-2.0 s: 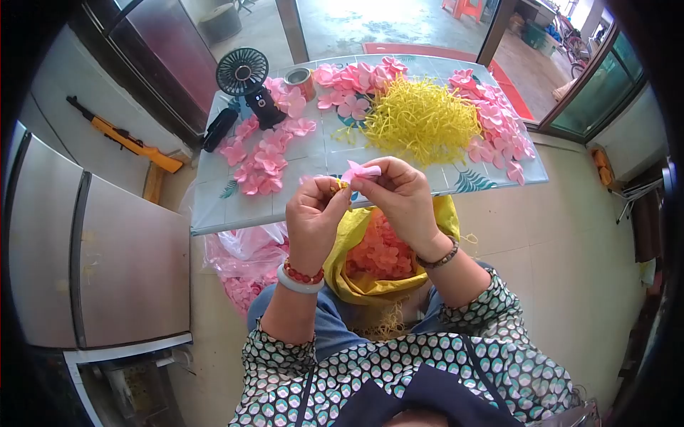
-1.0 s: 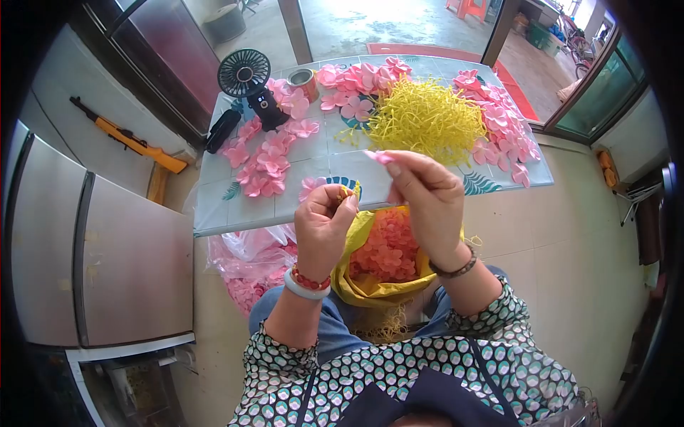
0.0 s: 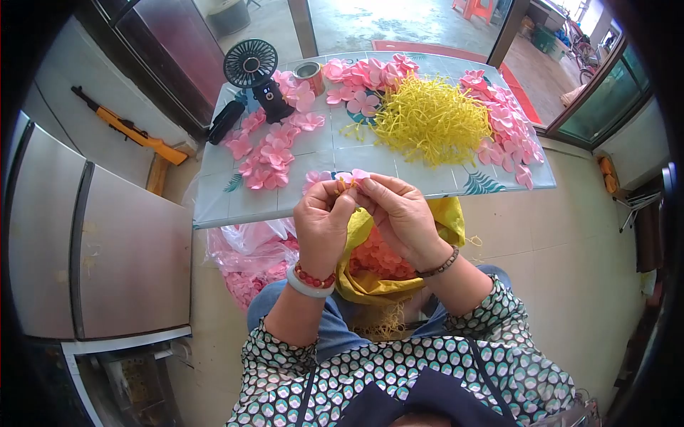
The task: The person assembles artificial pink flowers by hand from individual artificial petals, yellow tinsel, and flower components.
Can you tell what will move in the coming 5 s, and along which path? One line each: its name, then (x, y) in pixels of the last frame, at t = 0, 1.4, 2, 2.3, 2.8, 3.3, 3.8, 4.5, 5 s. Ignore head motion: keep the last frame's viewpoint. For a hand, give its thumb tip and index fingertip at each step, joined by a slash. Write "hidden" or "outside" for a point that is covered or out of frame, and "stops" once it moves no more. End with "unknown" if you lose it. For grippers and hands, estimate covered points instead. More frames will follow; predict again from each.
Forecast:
yellow flower stem with pink blossoms added: (345, 185) (272, 172) (358, 187) (354, 188) (349, 190) (290, 169) (308, 173) (339, 185) (337, 191)
pink fabric petal: (354, 176) (316, 112) (375, 174) (365, 178) (357, 186) (297, 166) (312, 171) hidden hidden
pink fabric petal: (316, 179) (316, 179) (316, 179) (316, 179) (316, 179) (316, 179) (351, 149) (342, 171) (344, 175)
left hand: (351, 191)/(351, 187) (279, 174)/(279, 169) (360, 191)/(358, 190) (359, 192)/(357, 191) (357, 195)/(355, 193) (292, 170)/(294, 164) (302, 177)/(301, 171) (338, 186)/(338, 184) (342, 189)/(340, 188)
right hand: (372, 179)/(357, 173) (321, 121)/(325, 119) (386, 183)/(373, 176) (373, 188)/(364, 182) (365, 199)/(359, 188) (363, 185)/(359, 169) (360, 162)/(359, 159) (364, 179)/(350, 172) (360, 182)/(347, 176)

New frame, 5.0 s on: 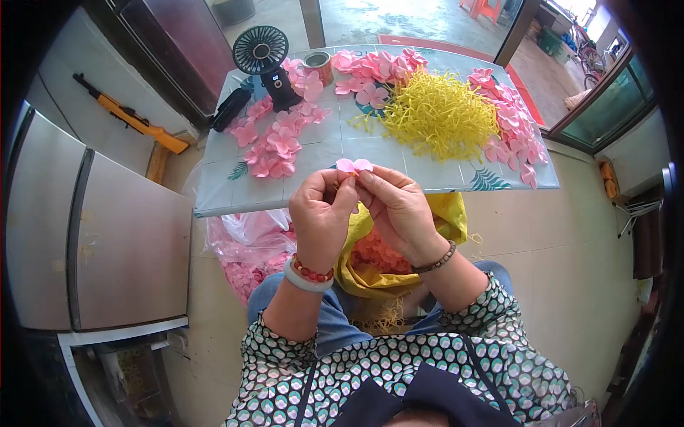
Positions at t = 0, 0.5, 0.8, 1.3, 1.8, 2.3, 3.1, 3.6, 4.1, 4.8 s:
yellow flower stem with pink blossoms added: (347, 180) (353, 175) (351, 171) (337, 165) (366, 184) (378, 188) (384, 181) (382, 177) (370, 181) (375, 181)
pink fabric petal: (372, 96) (372, 96) (372, 96) (370, 80) (374, 173) (390, 176) (394, 168) (387, 163) (367, 172) (376, 177)
left hand: (353, 179)/(350, 177) (354, 178)/(356, 174) (349, 179)/(349, 170) (341, 173)/(335, 162) (385, 196)/(379, 181) (393, 195)/(389, 181) (383, 183)/(381, 181) (378, 179)/(379, 180) (371, 183)/(377, 179) (371, 187)/(377, 179)
right hand: (371, 173)/(358, 166) (366, 182)/(358, 174) (386, 123)/(386, 111) (367, 80)/(369, 81) (386, 191)/(382, 182) (388, 192)/(394, 182) (403, 176)/(401, 168) (409, 169)/(395, 163) (387, 188)/(380, 174) (387, 201)/(382, 184)

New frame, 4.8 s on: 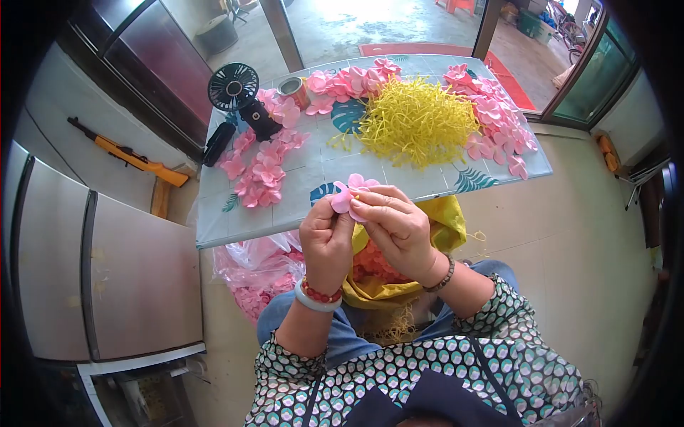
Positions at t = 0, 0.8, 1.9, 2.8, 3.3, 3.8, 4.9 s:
yellow flower stem with pink blossoms added: (349, 201) (360, 203) (380, 212) (378, 216) (378, 219) (376, 213) (370, 217)
pink fabric petal: (352, 196) (370, 198) hidden hidden hidden hidden hidden
left hand: (347, 207)/(353, 198) (355, 210)/(351, 197) (358, 214)/(364, 207) (374, 223)/(376, 214) (375, 229)/(379, 218) (371, 218)/(375, 212) (363, 211)/(364, 201)
right hand: (362, 219)/(353, 204) (387, 192)/(381, 177) (391, 211)/(394, 194) (385, 217)/(379, 201) (393, 212)/(392, 205) (390, 210)/(398, 209) (382, 217)/(377, 207)

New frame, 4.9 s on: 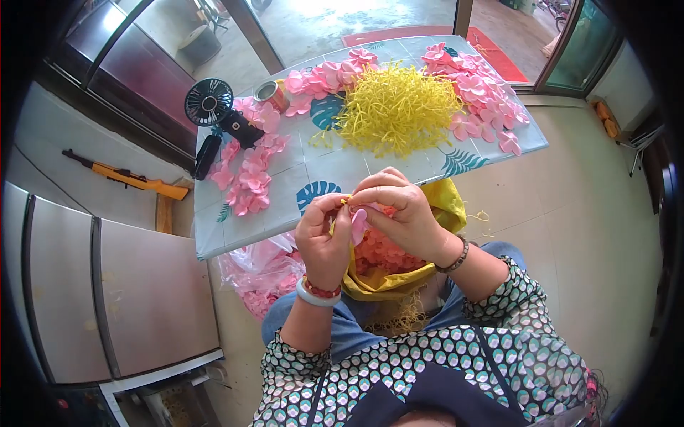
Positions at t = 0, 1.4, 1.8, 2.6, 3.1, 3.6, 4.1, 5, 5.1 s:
yellow flower stem with pink blossoms added: (351, 213) (350, 217) (356, 214) (361, 217) (366, 215) (366, 222) (365, 218) (356, 216) (355, 215)
pink fabric petal: (509, 142) (509, 142) (506, 140) (528, 119) (521, 102) (359, 197) (365, 183) (345, 196) (345, 196)
left hand: (345, 208)/(344, 198) (335, 210)/(339, 205) (341, 209)/(346, 208) (351, 209)/(352, 210) (354, 208)/(355, 204) (360, 210)/(358, 203) (356, 209)/(356, 204) (345, 204)/(345, 208) (345, 207)/(344, 208)
right hand: (362, 212)/(356, 203) (486, 129)/(483, 122) (512, 143)/(518, 144) (530, 120)/(533, 106) (522, 110)/(519, 107) (369, 202)/(366, 194) (373, 187)/(370, 183) (360, 200)/(350, 193) (359, 204)/(349, 196)

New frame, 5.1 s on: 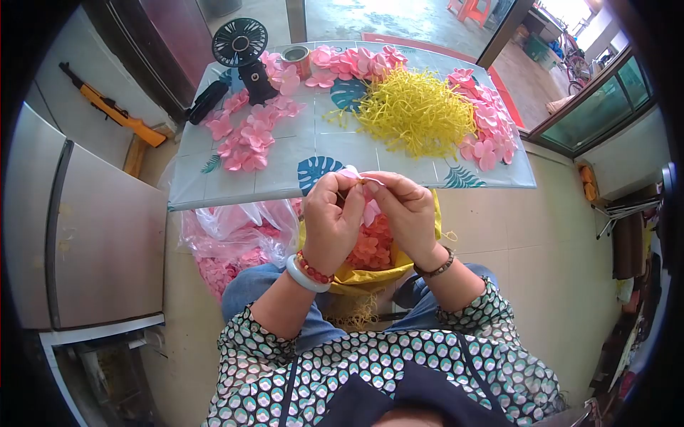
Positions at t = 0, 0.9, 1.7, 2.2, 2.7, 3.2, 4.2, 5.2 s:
yellow flower stem with pink blossoms added: (366, 199) (365, 196) (361, 185) (357, 183) (312, 160) (257, 148) (259, 144) (224, 146)
pink fabric petal: (359, 177) (372, 183) (355, 167) (358, 168) (306, 148) (235, 134) (238, 127) (195, 135)
pink fabric petal: hidden (323, 78) (323, 78) (323, 78) (323, 78) (321, 76) (331, 101) (331, 101)
pink fabric petal: hidden hidden hidden hidden hidden hidden (327, 56) (316, 97)
left hand: (358, 188)/(355, 189) (362, 190)/(366, 187) (358, 183)/(364, 176) (354, 179)/(363, 167) (312, 162)/(315, 143) (251, 152)/(253, 139) (264, 154)/(263, 132) (224, 144)/(225, 132)
right hand: (372, 188)/(365, 178) (377, 204)/(370, 191) (385, 189)/(388, 177) (374, 190)/(380, 180) (341, 161)/(346, 156) (325, 92)/(329, 92) (321, 50)/(326, 43) (317, 91)/(312, 88)

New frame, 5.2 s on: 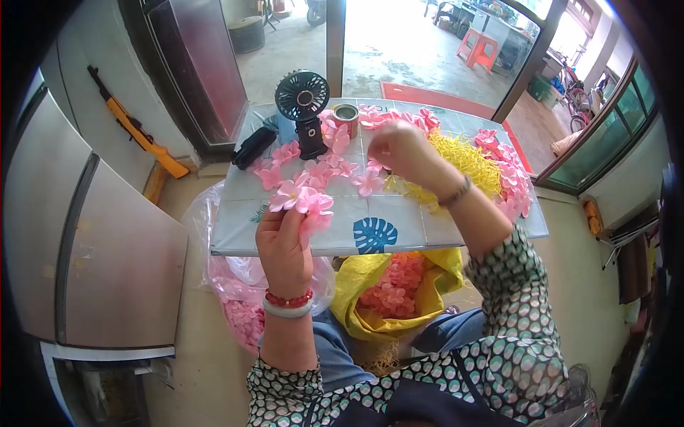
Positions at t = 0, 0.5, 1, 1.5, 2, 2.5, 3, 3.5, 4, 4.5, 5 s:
yellow flower stem with pink blossoms added: (301, 205) (334, 211) (363, 218) (404, 243) (394, 241) (406, 250) (403, 246) (408, 249) (410, 244) (422, 241) (422, 248)
pink fabric petal: (290, 196) (325, 201) (354, 207) (394, 227) (389, 226) hidden hidden hidden hidden hidden hidden
pink fabric petal: (375, 162) (394, 173) (434, 205) (429, 232) (465, 216) (408, 232) (403, 234) (407, 240) (409, 235) (423, 237) (428, 238)
left hand: (302, 204)/(302, 192) (337, 220)/(336, 206) (358, 218)/(363, 211) (399, 236)/(403, 226) (383, 236)/(389, 227) (398, 241)/(406, 233) (396, 242)/(402, 235) (402, 253)/(406, 239) (405, 248)/(408, 231) (412, 246)/(414, 237) (409, 245)/(413, 229)
right hand: (376, 157)/(371, 153) (407, 170)/(400, 175) (445, 216)/(437, 201) (440, 247)/(446, 239) (462, 225)/(468, 217) (422, 237)/(413, 233) (418, 257)/(419, 246) (421, 263)/(425, 247) (421, 260)/(424, 245) (445, 254)/(454, 228) (429, 240)/(426, 232)

